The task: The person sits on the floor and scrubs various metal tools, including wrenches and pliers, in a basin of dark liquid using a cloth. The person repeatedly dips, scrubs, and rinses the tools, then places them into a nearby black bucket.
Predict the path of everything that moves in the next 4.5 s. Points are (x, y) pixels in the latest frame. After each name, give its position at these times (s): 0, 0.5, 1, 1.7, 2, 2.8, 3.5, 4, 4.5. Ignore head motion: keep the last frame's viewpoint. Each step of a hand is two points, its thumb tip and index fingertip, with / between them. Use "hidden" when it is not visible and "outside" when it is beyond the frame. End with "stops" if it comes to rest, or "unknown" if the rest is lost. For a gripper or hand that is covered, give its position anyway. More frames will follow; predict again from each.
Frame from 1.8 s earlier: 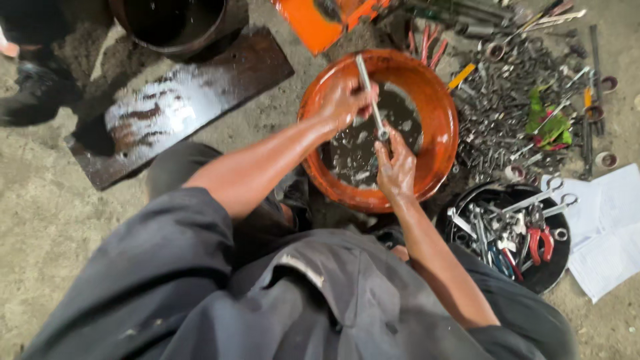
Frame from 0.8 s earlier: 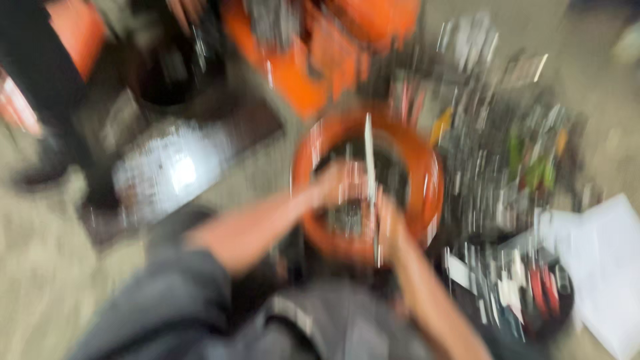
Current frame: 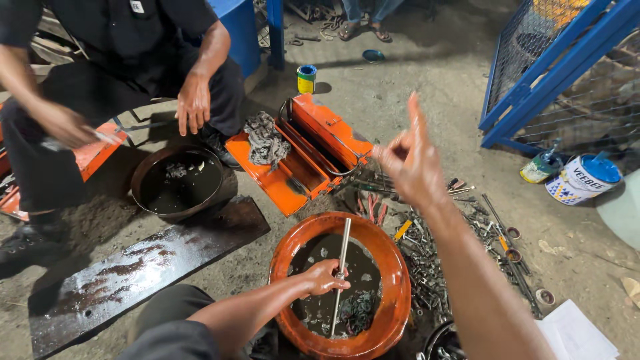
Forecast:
steel sliding T-handle socket bar: (341, 275) (354, 243) (481, 293) (482, 320) stops
dark green scrubbing cloth: (357, 312) (357, 312) (357, 312) (357, 312) (344, 302) (354, 275) (355, 229) hidden hidden
red-handled pliers: hidden hidden hidden hidden hidden (341, 264) (350, 258) (333, 257) (341, 242)
left hand: (348, 286)/(344, 276) (346, 262)/(347, 248) (364, 281)/(369, 271) (321, 257)/(313, 231) (326, 263)/(317, 238) (334, 279)/(341, 270) (348, 256)/(354, 259) (344, 270)/(350, 257) (343, 248)/(347, 245)
right hand: (375, 156)/(420, 102) (354, 198)/(368, 182) (459, 308)/(459, 309) (354, 293)/(363, 267) (343, 305)/(345, 291) (364, 276)/(365, 264) (363, 219)/(363, 222) (348, 254)/(356, 238) (374, 263)/(382, 257)

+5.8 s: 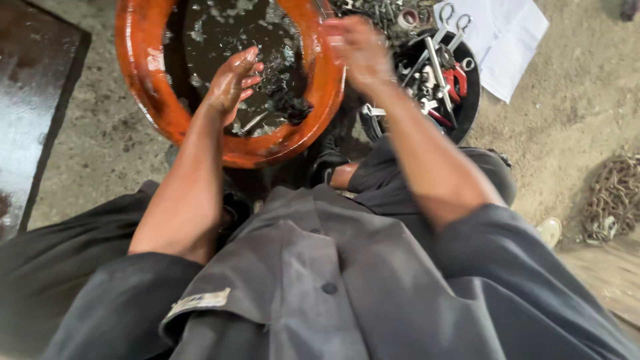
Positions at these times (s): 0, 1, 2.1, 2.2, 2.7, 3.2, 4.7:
dark green scrubbing cloth: (290, 102) (290, 102) (298, 82) (294, 92) (286, 101) stops
red-handled pliers: (335, 32) (411, 77) stops
bunch of silver wrenches: hidden hidden hidden hidden (258, 101) (234, 88) hidden
left hand: (253, 71)/(252, 63) (239, 110)/(227, 98) (257, 102)/(229, 91) (261, 93)/(228, 80) (265, 112)/(257, 97) (250, 111)/(248, 90) (241, 78)/(238, 51)
right hand: (348, 42)/(342, 32) (321, 86)/(317, 67) (306, 88)/(300, 69) (303, 95)/(298, 78) (298, 104)/(289, 82) (299, 106)/(294, 89) (290, 111)/(289, 97)

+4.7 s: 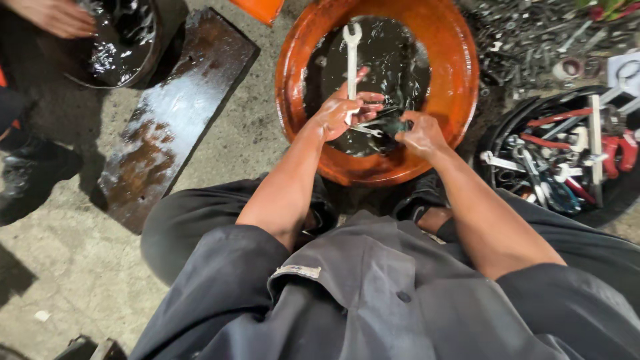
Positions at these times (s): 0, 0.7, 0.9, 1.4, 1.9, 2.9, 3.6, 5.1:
dark green scrubbing cloth: (396, 126) (402, 86) (417, 55) (407, 98) (378, 93) (413, 72) (415, 130) (415, 130)
long silver open-end wrench: (352, 72) (404, 78) (404, 90) (409, 76) (393, 69) (408, 84) (444, 100) hidden
left hand: (360, 101)/(364, 74) (379, 82)/(405, 86) (403, 115)/(412, 89) (394, 104)/(408, 84) (381, 84)/(386, 78) (408, 121)/(415, 85) (426, 118)/(435, 123) (364, 103)/(364, 109)
right hand: (398, 138)/(400, 124) (400, 93)/(405, 80) (418, 60)/(428, 49) (407, 108)/(415, 95) (389, 101)/(395, 87) (414, 80)/(424, 75) (461, 98)/(446, 95) (412, 135)/(411, 116)

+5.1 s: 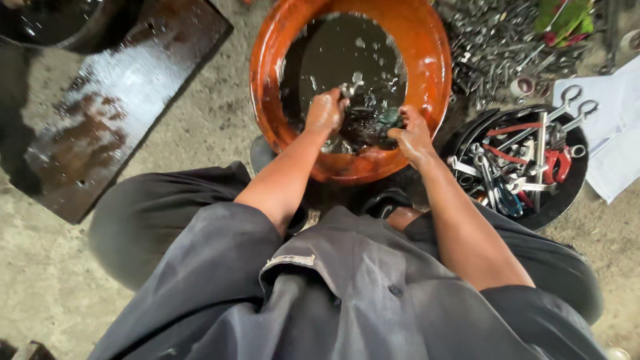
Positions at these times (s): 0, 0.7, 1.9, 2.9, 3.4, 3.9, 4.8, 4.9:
dark green scrubbing cloth: (383, 128) (352, 81) (400, 125) (364, 102) (390, 67) (388, 109) stops
silver double open-end wrench: (345, 92) (347, 84) (355, 90) (363, 124) (373, 113) (358, 111) (441, 129) (439, 131)
left hand: (344, 97)/(343, 104) (340, 68)/(367, 70) (341, 53)/(366, 37) (347, 61)/(390, 71) (390, 93)/(403, 84) (363, 79)/(376, 76) (380, 84)/(378, 88) (365, 83)/(364, 87)
right hand: (389, 134)/(390, 115) (357, 95)/(355, 75) (375, 124)/(380, 117) (377, 114)/(367, 98) (405, 74)/(404, 60) (394, 106)/(398, 98) (440, 142)/(442, 135) (441, 145)/(442, 135)

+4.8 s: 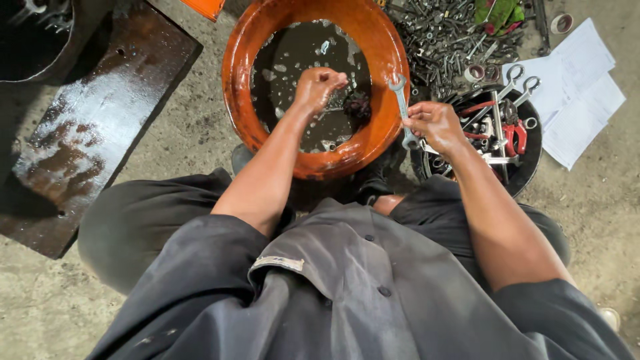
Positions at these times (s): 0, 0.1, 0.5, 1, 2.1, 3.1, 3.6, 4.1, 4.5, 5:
dark green scrubbing cloth: (357, 106) (357, 106) (357, 106) (357, 106) (347, 132) (339, 106) (340, 64) (358, 126) (348, 135) (367, 116)
silver double open-end wrench: (404, 111) (403, 112) (405, 106) (450, 100) hidden hidden hidden hidden hidden hidden
dark steel open-end wrench: hidden hidden hidden hidden (308, 95) (326, 85) (344, 99) (327, 83) (330, 78) (330, 76)
left hand: (343, 78)/(342, 83) (329, 79)/(329, 84) (307, 119)/(301, 119) (313, 140)/(304, 131) (291, 68)/(296, 73) (312, 57)/(343, 55) (314, 52)/(344, 47) (300, 49)/(325, 32) (297, 43)/(326, 24) (338, 80)/(340, 63)
right hand: (405, 123)/(406, 117) (406, 125)/(406, 116) (407, 123)/(408, 111) (451, 121)/(454, 112) (355, 132)/(357, 125) (338, 108)/(334, 97) (331, 68)/(335, 57) (357, 127)/(358, 116) (346, 121)/(348, 121) (354, 116)/(359, 108)

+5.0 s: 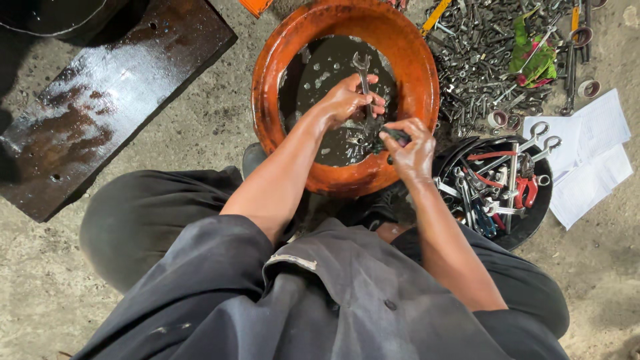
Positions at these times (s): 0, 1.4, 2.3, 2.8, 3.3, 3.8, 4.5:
dark green scrubbing cloth: (394, 136) (376, 144) (358, 141) (358, 141) (344, 137) (360, 141) (385, 80)
dark steel open-end wrench: (365, 90) (370, 84) (427, 125) hidden hidden hidden hidden
left hand: (372, 96)/(377, 80) (373, 68)/(390, 69) (415, 120)/(416, 113) (321, 98)/(311, 87) (308, 128)/(311, 112) (305, 107)/(305, 107) (317, 112)/(325, 86)
right hand: (383, 134)/(389, 128) (377, 140)/(378, 131) (425, 132)/(430, 126) (470, 157)/(475, 155) (349, 150)/(350, 136) (370, 141)/(372, 133) (342, 146)/(346, 119)

